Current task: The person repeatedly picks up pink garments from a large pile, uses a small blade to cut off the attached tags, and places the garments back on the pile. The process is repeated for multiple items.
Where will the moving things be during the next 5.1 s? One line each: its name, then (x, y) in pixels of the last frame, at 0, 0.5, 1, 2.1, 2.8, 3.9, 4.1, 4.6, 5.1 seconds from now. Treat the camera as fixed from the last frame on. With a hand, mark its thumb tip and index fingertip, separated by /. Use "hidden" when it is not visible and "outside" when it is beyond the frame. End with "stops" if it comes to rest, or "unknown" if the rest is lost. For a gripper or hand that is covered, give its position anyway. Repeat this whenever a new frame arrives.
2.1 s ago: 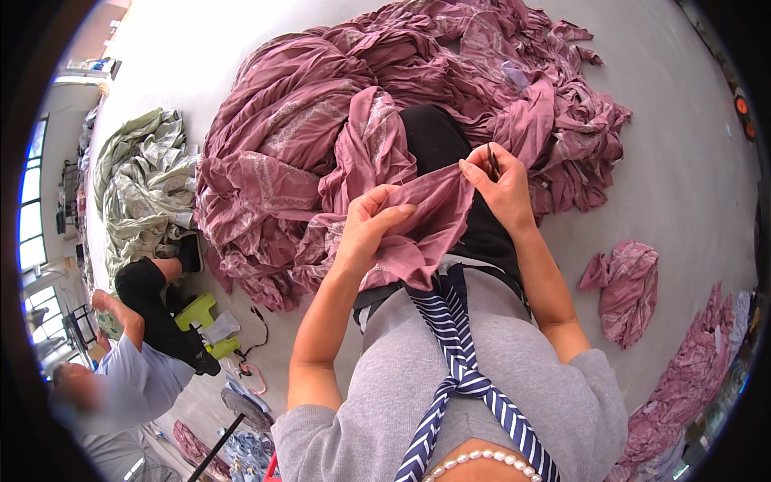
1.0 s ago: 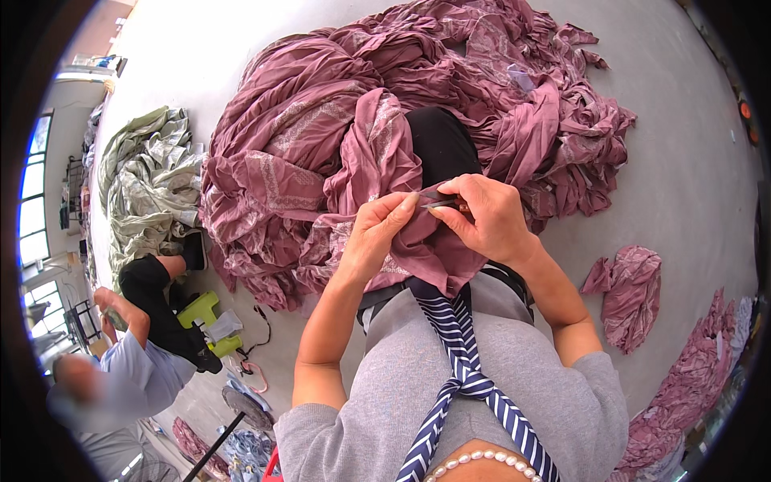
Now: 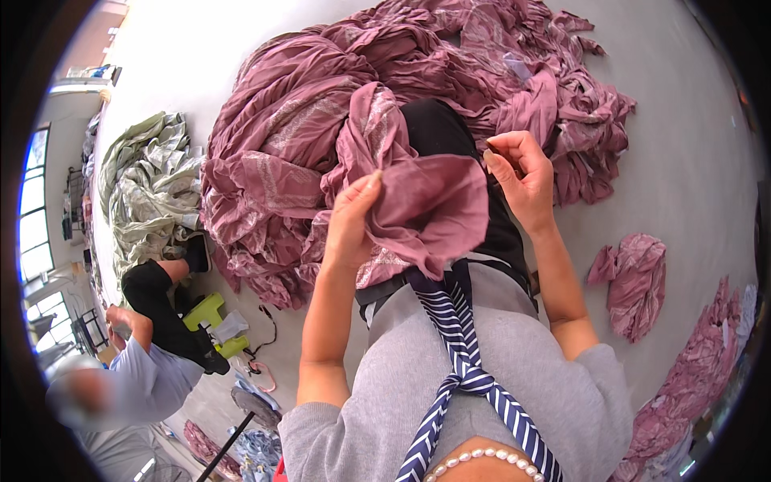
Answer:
small black thread snips: (494, 161) (467, 202) (469, 187) (496, 157) (461, 207) (468, 175) (467, 189) (494, 158) (484, 171)
pink patterned garment: (395, 193) (386, 195) (381, 193) (377, 190) (381, 200) (388, 192) (389, 191) (402, 202) (396, 190)
left hand: (373, 177)/(390, 174) (364, 176)/(369, 164) (419, 217)/(407, 216) (348, 207)/(340, 211) (428, 180)/(433, 158) (418, 188)/(413, 182) (412, 182)/(408, 171) (397, 200)/(385, 190) (377, 165)/(368, 161)
right hand: (482, 159)/(489, 148) (454, 212)/(446, 197) (440, 193)/(448, 191) (464, 156)/(463, 152) (461, 209)/(461, 196) (455, 183)/(463, 166) (451, 190)/(456, 178) (476, 161)/(477, 172) (455, 132)/(457, 138)

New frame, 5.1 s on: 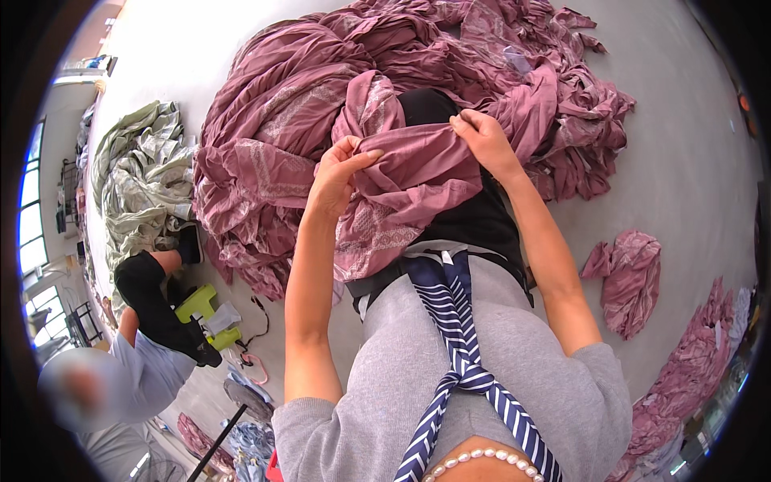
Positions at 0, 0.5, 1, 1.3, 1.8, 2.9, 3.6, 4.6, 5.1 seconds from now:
small black thread snips: (481, 162) (471, 174) (505, 191) (514, 187) (512, 161) (463, 225) (464, 181) (452, 182) hidden
pink patterned garment: (392, 181) (376, 182) (385, 190) (386, 194) (382, 192) (371, 171) (370, 172) (371, 168) (375, 159)
left hand: (372, 155)/(363, 151) (343, 137)/(332, 137) (454, 163)/(465, 144) (435, 195)/(446, 164) (414, 184)/(421, 160) (399, 186)/(385, 178) (408, 191)/(395, 183) (412, 192)/(394, 186) (379, 216)/(344, 165)
right hand: (452, 123)/(455, 129) (451, 187)/(454, 180) (473, 193)/(486, 190) (482, 192)/(496, 191) (474, 179)/(493, 169) (433, 224)/(443, 207) (432, 177)/(444, 174) (443, 191)/(458, 175) (525, 133)/(525, 129)

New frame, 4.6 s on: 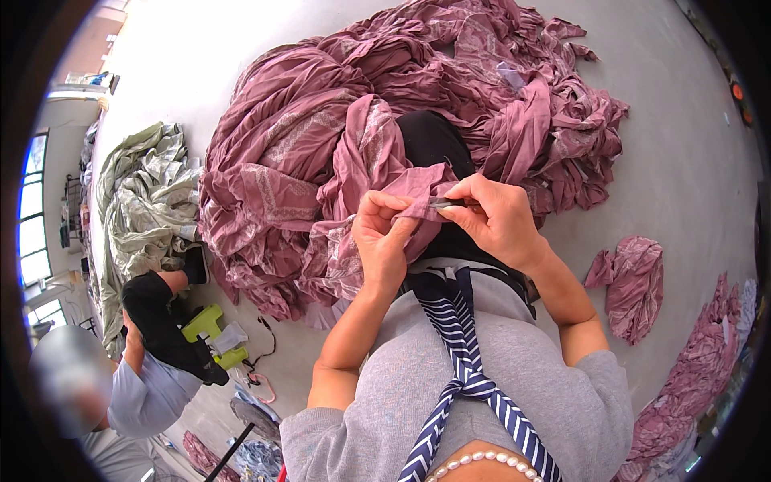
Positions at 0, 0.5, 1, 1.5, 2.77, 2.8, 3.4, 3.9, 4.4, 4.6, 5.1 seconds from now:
small black thread snips: (451, 202) hidden hidden hidden hidden hidden (444, 151) (535, 173) (460, 195) (417, 208) (398, 188)
pink patterned garment: (373, 190) (377, 181) (232, 179) (267, 164) hidden hidden hidden hidden hidden hidden hidden
pink patterned garment with lilac collar: (522, 130) (522, 130) (522, 130) (507, 126) outside outside (397, 172) (397, 190) (378, 201) (373, 195) (354, 199)
left hand: (413, 212)/(396, 207) (382, 236)/(348, 187) (132, 198)/(125, 189) (223, 228)/(213, 199) outside outside (400, 253)/(402, 234) (337, 254)/(333, 246) (298, 232)/(283, 215) (343, 208)/(338, 181) (340, 206)/(355, 207)
right hand: (442, 211)/(457, 195) (520, 150)/(520, 146) (549, 154)/(548, 160) (509, 128)/(522, 128) (542, 94)/(547, 91) (539, 100)/(544, 96) (422, 157)/(434, 127) (517, 168)/(518, 172) (502, 154)/(495, 136) (415, 205)/(398, 187) (388, 199)/(394, 174)

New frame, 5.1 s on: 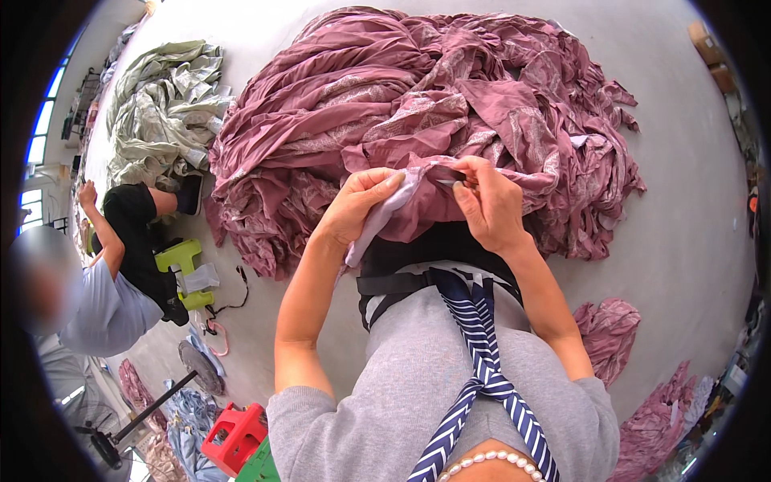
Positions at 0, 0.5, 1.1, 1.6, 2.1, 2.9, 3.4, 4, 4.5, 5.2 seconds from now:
small black thread snips: (463, 181) (474, 177) (496, 178) (529, 166) (529, 155) (528, 143) (530, 129) (515, 196) (530, 176) (508, 191)
pink patterned garment with lilac collar: (434, 175) (449, 161) (457, 156) (454, 158) (444, 169) (440, 170) (453, 162) (456, 181) (476, 170) (483, 160)
left hand: (396, 178)/(409, 185) (438, 185)/(452, 182) (458, 195)/(465, 185) (456, 202)/(462, 191) (471, 218)/(480, 204) (409, 207)/(407, 200) (420, 189)/(415, 186) (456, 204)/(447, 187) (470, 235)/(481, 200) (474, 232)/(486, 194)
right hand: (451, 187)/(461, 167) (470, 188)/(485, 174) (487, 185)/(505, 180) (514, 166)/(519, 153) (518, 178)/(525, 155) (509, 144)/(510, 151) (511, 126)/(512, 135) (498, 195)/(500, 187) (521, 169)/(531, 159) (503, 200)/(521, 185)

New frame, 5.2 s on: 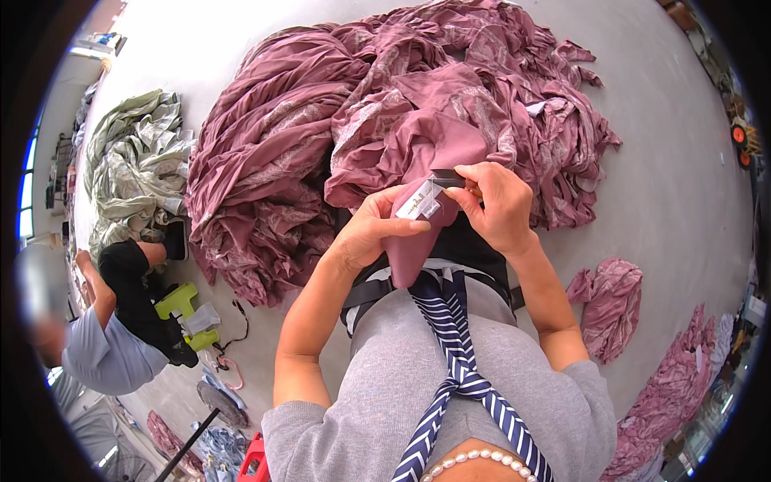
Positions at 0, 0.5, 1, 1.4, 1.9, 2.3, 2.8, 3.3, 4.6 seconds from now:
small black thread snips: (451, 180) (468, 174) (452, 193) (451, 193) (438, 206) (430, 208) (431, 203) (452, 181) (456, 118)
left hand: (423, 229)/(432, 187) (417, 222)/(428, 188) (417, 218)/(424, 189) (419, 220)/(424, 192) (428, 225)/(431, 178) (428, 226)/(435, 181) (428, 227)/(433, 180) (432, 231)/(436, 185) (403, 182)/(399, 155)
right hand: (448, 190)/(462, 170) (464, 183)/(475, 164) (450, 202)/(464, 185) (448, 202)/(462, 185) (440, 222)/(450, 197) (432, 220)/(443, 200) (436, 217)/(446, 193) (444, 200)/(456, 166) (437, 126)/(447, 142)

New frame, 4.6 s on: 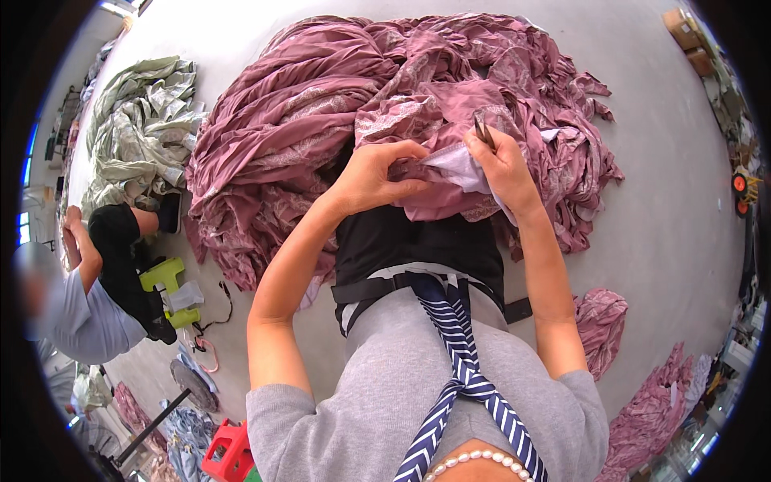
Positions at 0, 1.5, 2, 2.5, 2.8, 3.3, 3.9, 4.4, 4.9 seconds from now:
small black thread snips: (484, 134) (488, 170) (459, 178) (440, 172) (442, 170) (434, 171) (443, 268) hidden hidden
pink patterned garment with lilac collar: (440, 151) (443, 149) (447, 144) (440, 140) (441, 138) (441, 137) (432, 184) (442, 185) (424, 210)
left hand: (422, 187)/(422, 160) (418, 182)/(420, 172) (422, 184)/(424, 174) (418, 187)/(421, 179) (427, 186)/(420, 178) (428, 188)/(424, 180) (371, 250)/(382, 247) (397, 151)/(373, 116) (338, 338)/(344, 328)
right hand: (466, 138)/(472, 155) (474, 177)/(491, 158) (458, 184)/(470, 171) (442, 182)/(455, 165) (444, 183)/(461, 169) (436, 177)/(452, 163) (439, 280)/(430, 264) (403, 252)/(401, 242) (470, 152)/(477, 150)

